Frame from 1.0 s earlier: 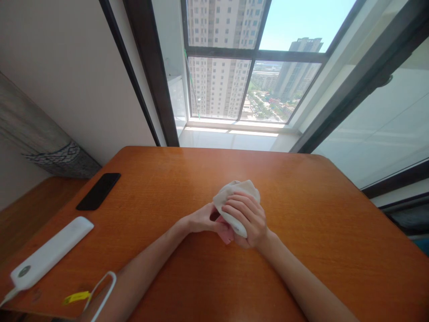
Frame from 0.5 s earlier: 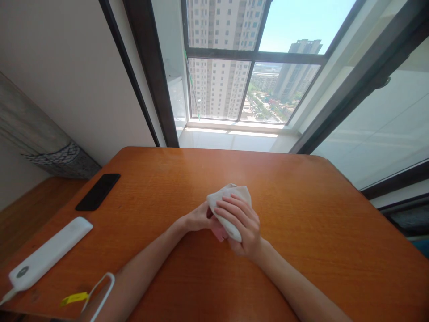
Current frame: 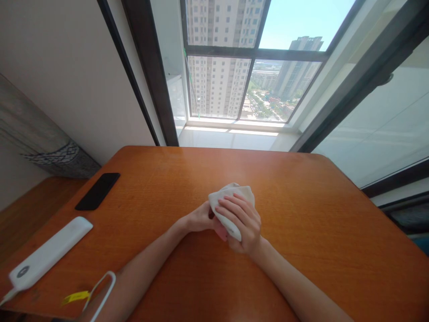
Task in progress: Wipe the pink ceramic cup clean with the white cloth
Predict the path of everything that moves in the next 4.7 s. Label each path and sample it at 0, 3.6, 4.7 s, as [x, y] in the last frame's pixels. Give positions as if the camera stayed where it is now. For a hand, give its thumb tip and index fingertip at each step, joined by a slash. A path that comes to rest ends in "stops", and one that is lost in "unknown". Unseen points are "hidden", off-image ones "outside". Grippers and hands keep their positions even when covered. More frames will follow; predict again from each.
pink ceramic cup: [221, 233] hidden [231, 219]
white cloth: [231, 205] [233, 207] [236, 197]
left hand: [229, 225]/[233, 209] [230, 230]/[236, 211] [227, 232]/[225, 183]
right hand: [228, 232]/[216, 208] [225, 228]/[215, 207] [243, 195]/[231, 201]

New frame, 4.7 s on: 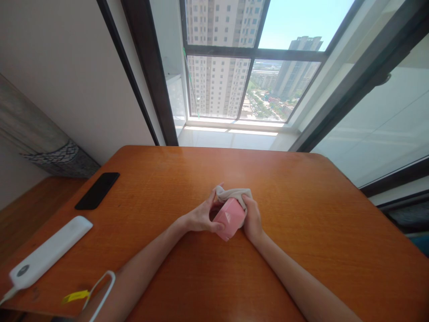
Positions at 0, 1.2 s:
white cloth: [235, 196] [224, 220]
left hand: [226, 230]/[225, 182] [227, 188]/[234, 209]
right hand: [242, 194]/[230, 200] [209, 269]/[197, 229]

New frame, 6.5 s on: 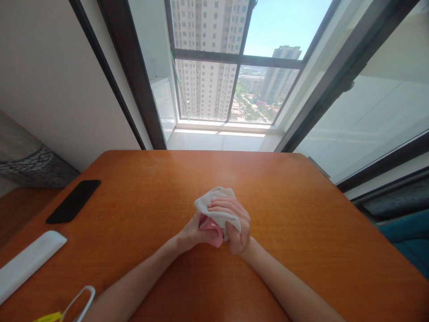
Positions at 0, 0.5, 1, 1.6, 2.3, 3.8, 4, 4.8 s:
pink ceramic cup: [212, 230] [214, 227] [215, 225] [216, 222] hidden [216, 223] [218, 225] hidden
white cloth: [217, 207] [219, 202] [215, 211] [220, 198] [213, 212] [221, 200] [222, 200] [213, 210]
left hand: [220, 235]/[222, 214] [215, 233]/[217, 194] [223, 230]/[223, 212] [215, 230]/[209, 191] [223, 233]/[225, 215] [217, 233]/[210, 190] [217, 236]/[210, 190] unknown
right hand: [229, 225]/[209, 213] [229, 213]/[214, 202] [219, 240]/[201, 219] [230, 195]/[215, 201] [216, 239]/[198, 219] [231, 197]/[217, 205] [232, 197]/[221, 205] [215, 227]/[203, 211]

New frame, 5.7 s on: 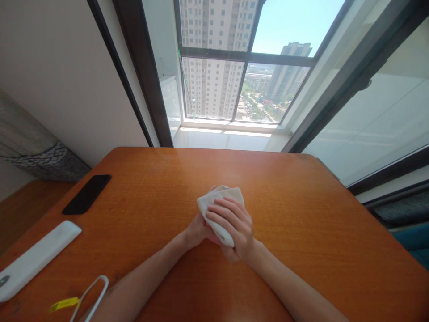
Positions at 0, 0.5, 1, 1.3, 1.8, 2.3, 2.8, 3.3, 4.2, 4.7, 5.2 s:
pink ceramic cup: hidden [220, 221] [217, 227] [215, 230] [220, 222] [218, 230] [219, 226] [221, 225] [220, 221] stops
white cloth: [220, 208] [228, 197] [222, 209] [220, 207] [226, 197] [222, 207] [224, 202] [226, 199] [217, 210] [228, 196] [250, 187]
left hand: [224, 223]/[222, 195] [222, 225]/[213, 187] [225, 224]/[224, 197] [225, 223]/[229, 208] [224, 226]/[226, 204] [228, 227]/[227, 213] [225, 227]/[226, 210] [227, 227]/[226, 208] unknown
right hand: [221, 243]/[206, 215] [234, 198]/[218, 199] [220, 240]/[206, 216] [226, 232]/[209, 212] [235, 205]/[220, 198] [233, 225]/[215, 206] [234, 216]/[219, 198] [237, 203]/[222, 197] [224, 237]/[209, 211] [237, 192]/[230, 206] [254, 193]/[239, 185]

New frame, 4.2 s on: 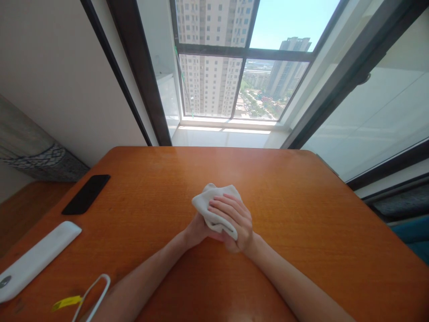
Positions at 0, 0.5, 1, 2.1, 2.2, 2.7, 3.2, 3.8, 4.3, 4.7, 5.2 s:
pink ceramic cup: [219, 219] [219, 217] [219, 217] [220, 223] [221, 226] [221, 231] [217, 228] [222, 217] [222, 216] [218, 223] [220, 222]
white cloth: [216, 207] [227, 194] [249, 184] [224, 197] [225, 198] [228, 202] [219, 202] [225, 194] [227, 193] [224, 202] [217, 214]
right hand: [223, 233]/[208, 209] [236, 189]/[230, 203] [253, 190]/[238, 183] [237, 200]/[221, 196] [239, 205]/[221, 202] [228, 225]/[214, 213] [221, 229]/[213, 201] [233, 188]/[220, 197] [236, 193]/[221, 195] [229, 222]/[217, 201] [212, 247]/[201, 222]

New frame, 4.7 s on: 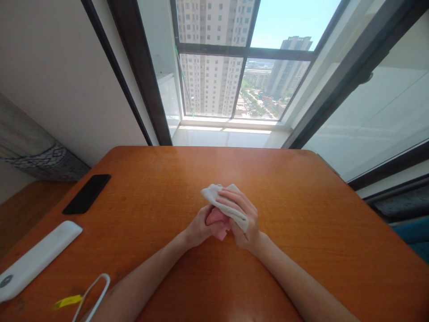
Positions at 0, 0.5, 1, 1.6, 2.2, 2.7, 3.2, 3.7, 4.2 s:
white cloth: [225, 202] [218, 214] [228, 200] [225, 196] [269, 181] [248, 195] [215, 217] [219, 207] [226, 192]
left hand: [227, 223]/[229, 207] [222, 216]/[225, 203] [228, 224]/[229, 211] [221, 222]/[223, 203] [217, 227]/[225, 200] [218, 219]/[224, 207] [220, 213]/[221, 204] [225, 213]/[227, 203] [223, 220]/[224, 201]
right hand: [230, 222]/[217, 202] [213, 248]/[201, 222] [236, 205]/[223, 202] [232, 191]/[224, 198] [272, 180]/[264, 176] unknown

